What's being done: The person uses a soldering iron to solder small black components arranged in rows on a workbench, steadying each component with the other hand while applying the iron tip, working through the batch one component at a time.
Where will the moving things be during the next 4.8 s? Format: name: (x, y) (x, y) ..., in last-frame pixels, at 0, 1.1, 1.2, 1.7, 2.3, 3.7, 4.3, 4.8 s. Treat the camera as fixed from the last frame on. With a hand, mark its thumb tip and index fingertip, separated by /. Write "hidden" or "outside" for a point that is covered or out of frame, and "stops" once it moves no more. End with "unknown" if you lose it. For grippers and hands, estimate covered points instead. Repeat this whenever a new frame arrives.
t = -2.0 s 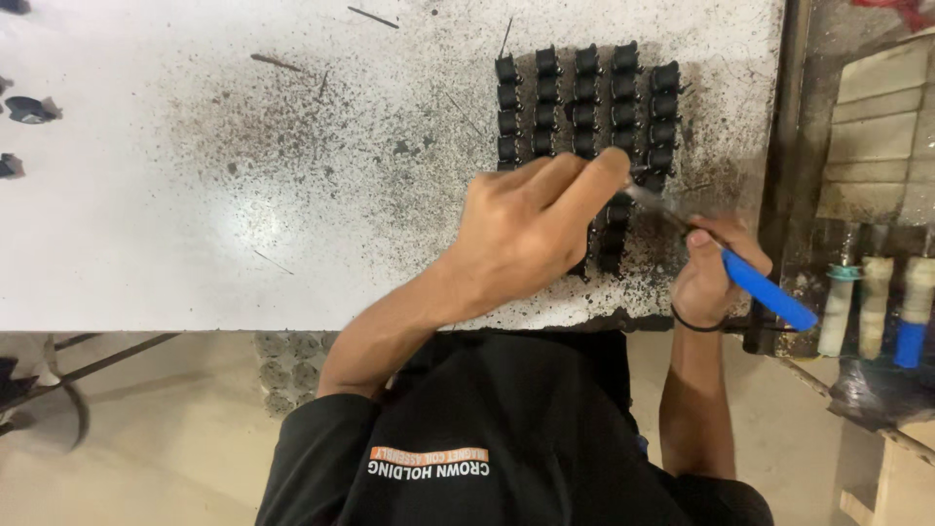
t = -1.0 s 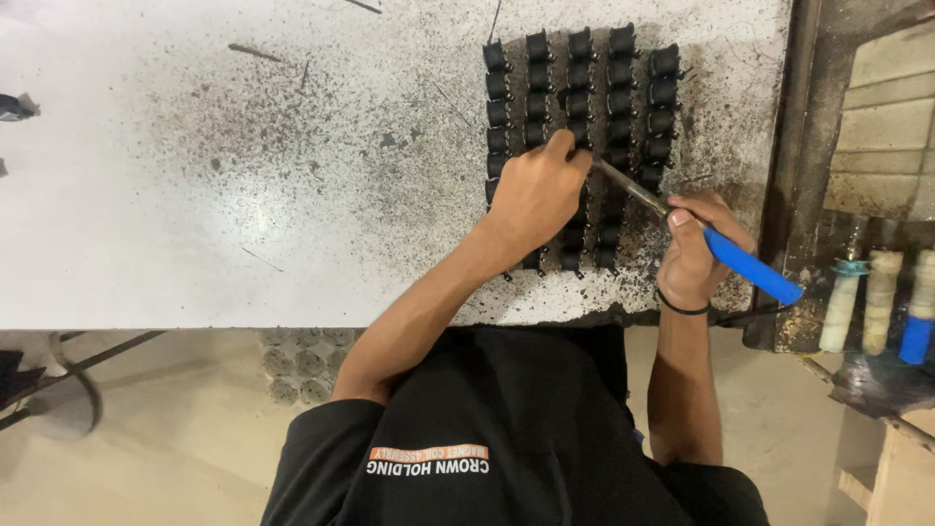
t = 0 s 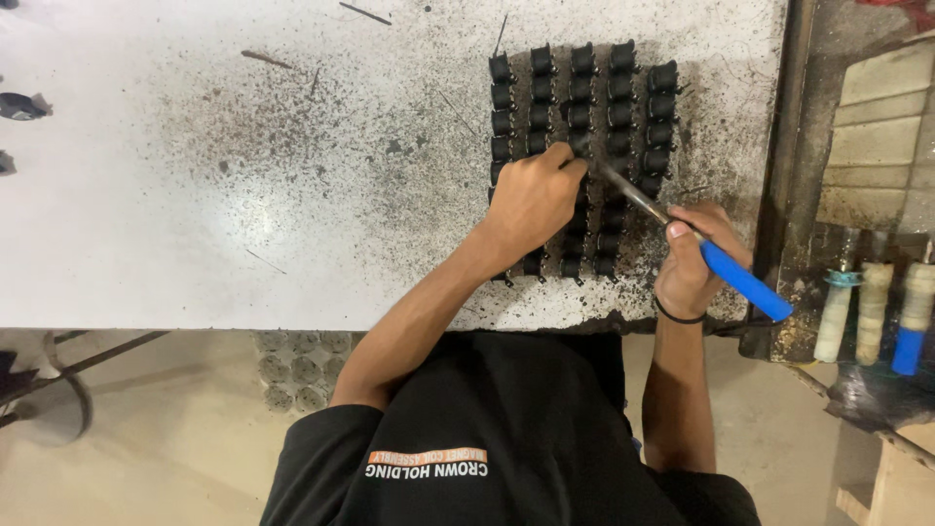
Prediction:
blue-handled soldering iron: (698, 244) (691, 223) (692, 221) (700, 210) (697, 213) (706, 240) (694, 245) (686, 246)
short piece of solder wire: hidden (586, 133) (587, 136) hidden hidden (586, 156) hidden hidden
left hand: (567, 180)/(576, 172) (563, 140)/(588, 119) (561, 146)/(582, 130) (569, 146)/(575, 143) (574, 149)/(582, 143) (569, 167)/(571, 159) (573, 176)/(581, 166) (574, 175)/(581, 168)
right hand: (676, 225)/(679, 210) (668, 203)/(681, 191) (670, 204)/(682, 192) (677, 195)/(688, 187) (678, 192)/(684, 184) (686, 224)/(696, 214) (668, 222)/(679, 210) (654, 225)/(672, 213)

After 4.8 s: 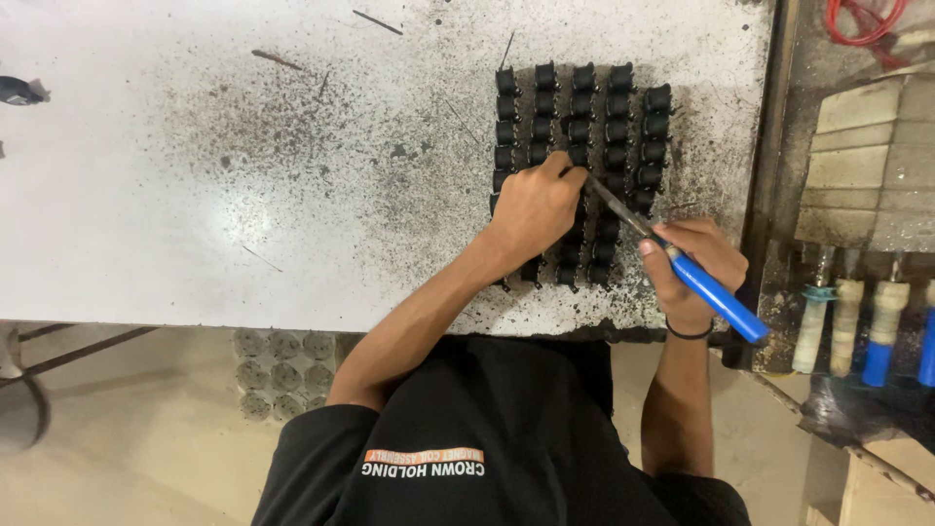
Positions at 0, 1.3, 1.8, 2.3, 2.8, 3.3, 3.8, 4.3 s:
blue-handled soldering iron: (675, 259) (691, 203) (692, 199) (692, 199) (693, 204) (701, 193) (688, 180) (689, 173)
left hand: (569, 188)/(575, 182) (566, 141)/(580, 131) (568, 138)/(572, 136) (568, 136)/(576, 133) (568, 139)/(575, 134) (572, 131)/(573, 128) (568, 80)/(593, 62) (573, 107)/(579, 103)
right hand: (645, 238)/(662, 227) (673, 181)/(673, 173) (677, 177)/(675, 170) (678, 174)/(674, 169) (676, 178)/(677, 171) (685, 173)/(687, 165) (675, 171)/(680, 152) (674, 166)/(679, 146)

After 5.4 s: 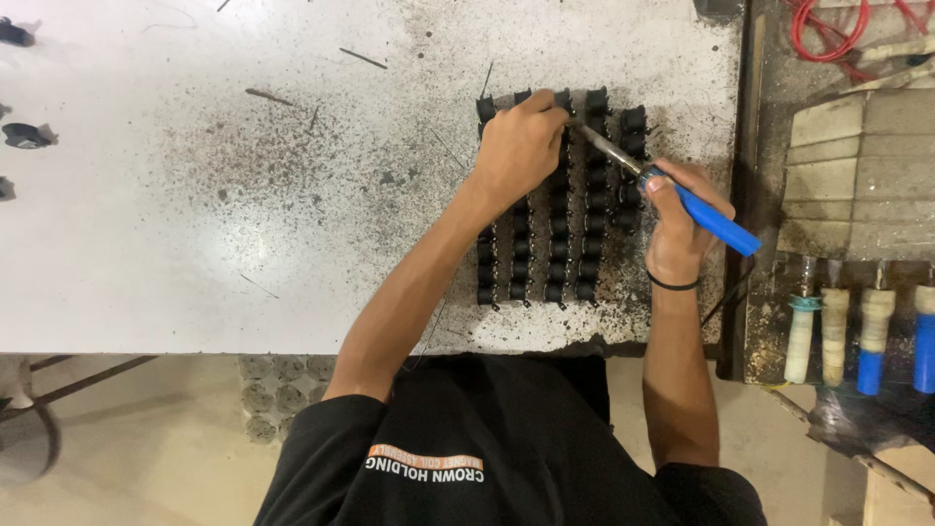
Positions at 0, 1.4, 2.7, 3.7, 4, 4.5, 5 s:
blue-handled soldering iron: (672, 187) (674, 160) (670, 161) (703, 161) stops
left hand: (557, 127)/(559, 125) (556, 98)/(559, 100) (559, 101)/(560, 101) (578, 107)/(587, 104) (588, 98)/(593, 98) (581, 105)/(583, 107) (586, 102)/(582, 109)
right hand: (656, 180)/(661, 163) (656, 149)/(659, 134) (652, 153)/(657, 135) (689, 147)/(694, 135) (689, 144)/(692, 130) (693, 145)/(689, 134) (698, 144)/(695, 134)

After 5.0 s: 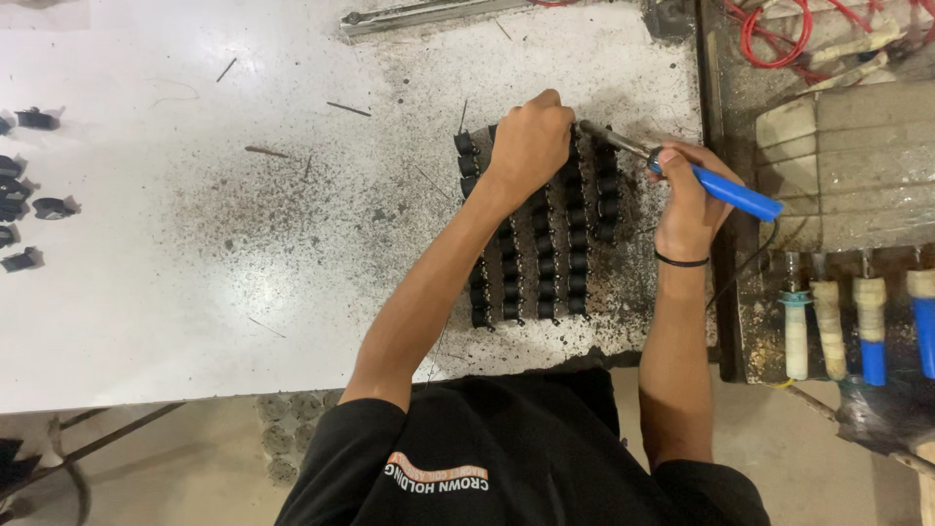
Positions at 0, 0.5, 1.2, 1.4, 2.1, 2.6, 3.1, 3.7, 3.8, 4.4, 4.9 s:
blue-handled soldering iron: (685, 172) (681, 170) (675, 196) (678, 191) (685, 192) (679, 194) (689, 228) (687, 211) stops
left hand: (562, 125)/(560, 131) (565, 119)/(564, 119) (560, 149)/(566, 144) (564, 142)/(566, 143) (564, 150)/(566, 148) (565, 144)/(567, 142) (556, 158)/(562, 150) (568, 165)/(566, 168) stops
right hand: (671, 153)/(668, 144) (660, 154)/(663, 143) (657, 184)/(660, 168) (663, 185)/(662, 169) (672, 179)/(672, 169) (660, 185)/(661, 171) (671, 215)/(674, 202) (668, 208)/(668, 192) (668, 204)/(668, 190) (668, 205)/(667, 192) (670, 210)/(674, 196)

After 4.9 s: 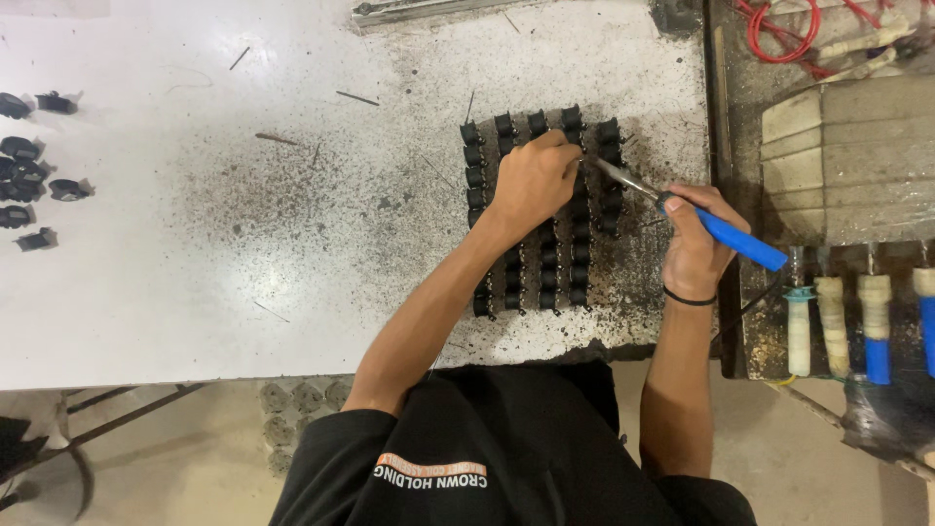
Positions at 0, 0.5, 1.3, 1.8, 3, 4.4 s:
blue-handled soldering iron: (692, 213) (709, 235) (699, 224) (699, 234) (897, 436) outside
short piece of solder wire: (583, 158) (573, 165) hidden hidden hidden (546, 412)
left hand: (572, 161)/(574, 159) (563, 170)/(562, 163) (577, 193)/(578, 190) (577, 188)/(582, 186) (499, 251)/(510, 240) (548, 398)/(550, 402)
right hand: (674, 205)/(678, 192) (693, 222)/(696, 207) (684, 217)/(683, 202) (689, 226)/(689, 213) (901, 406)/(898, 398) outside

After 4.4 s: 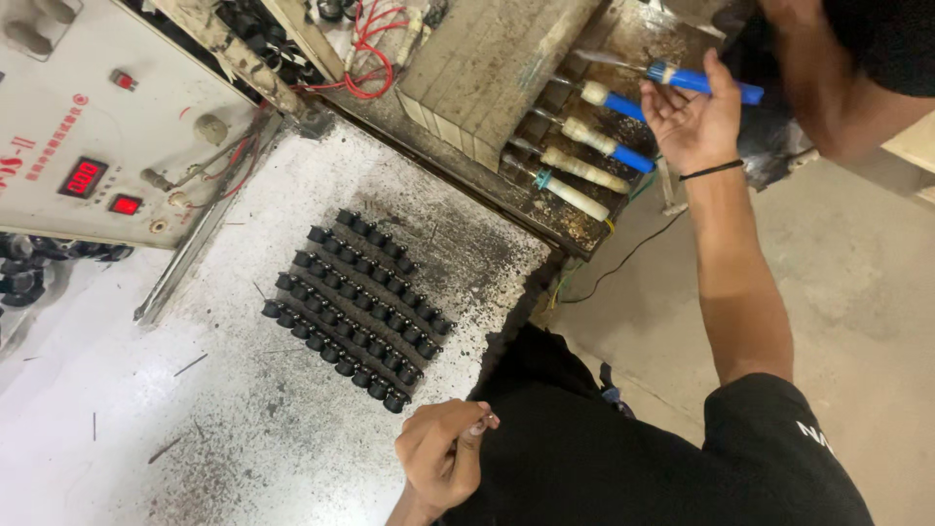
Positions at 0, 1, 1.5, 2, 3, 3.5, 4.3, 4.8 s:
blue-handled soldering iron: (676, 77) (621, 71) hidden hidden hidden hidden hidden hidden
cream-and-blue-handled soldering iron: (587, 136) (540, 273) (473, 267) (473, 231) (452, 231) (450, 224) stops
short piece of solder wire: (486, 421) (565, 320) (514, 279) (394, 264) hidden hidden hidden hidden
left hand: (479, 410)/(482, 412) (554, 331)/(557, 321) (509, 286)/(514, 273) (393, 283)/(388, 264) (406, 277)/(404, 268) (407, 280)/(409, 271) (402, 273)/(403, 266) (401, 268)/(398, 266)
right hand: (711, 52)/(667, 69) (571, 286)/(586, 264) (541, 276)/(512, 231) (514, 230)/(505, 220) (491, 226)/(481, 216) (484, 216)/(475, 211) (488, 219)/(478, 213) (486, 210)/(479, 207)

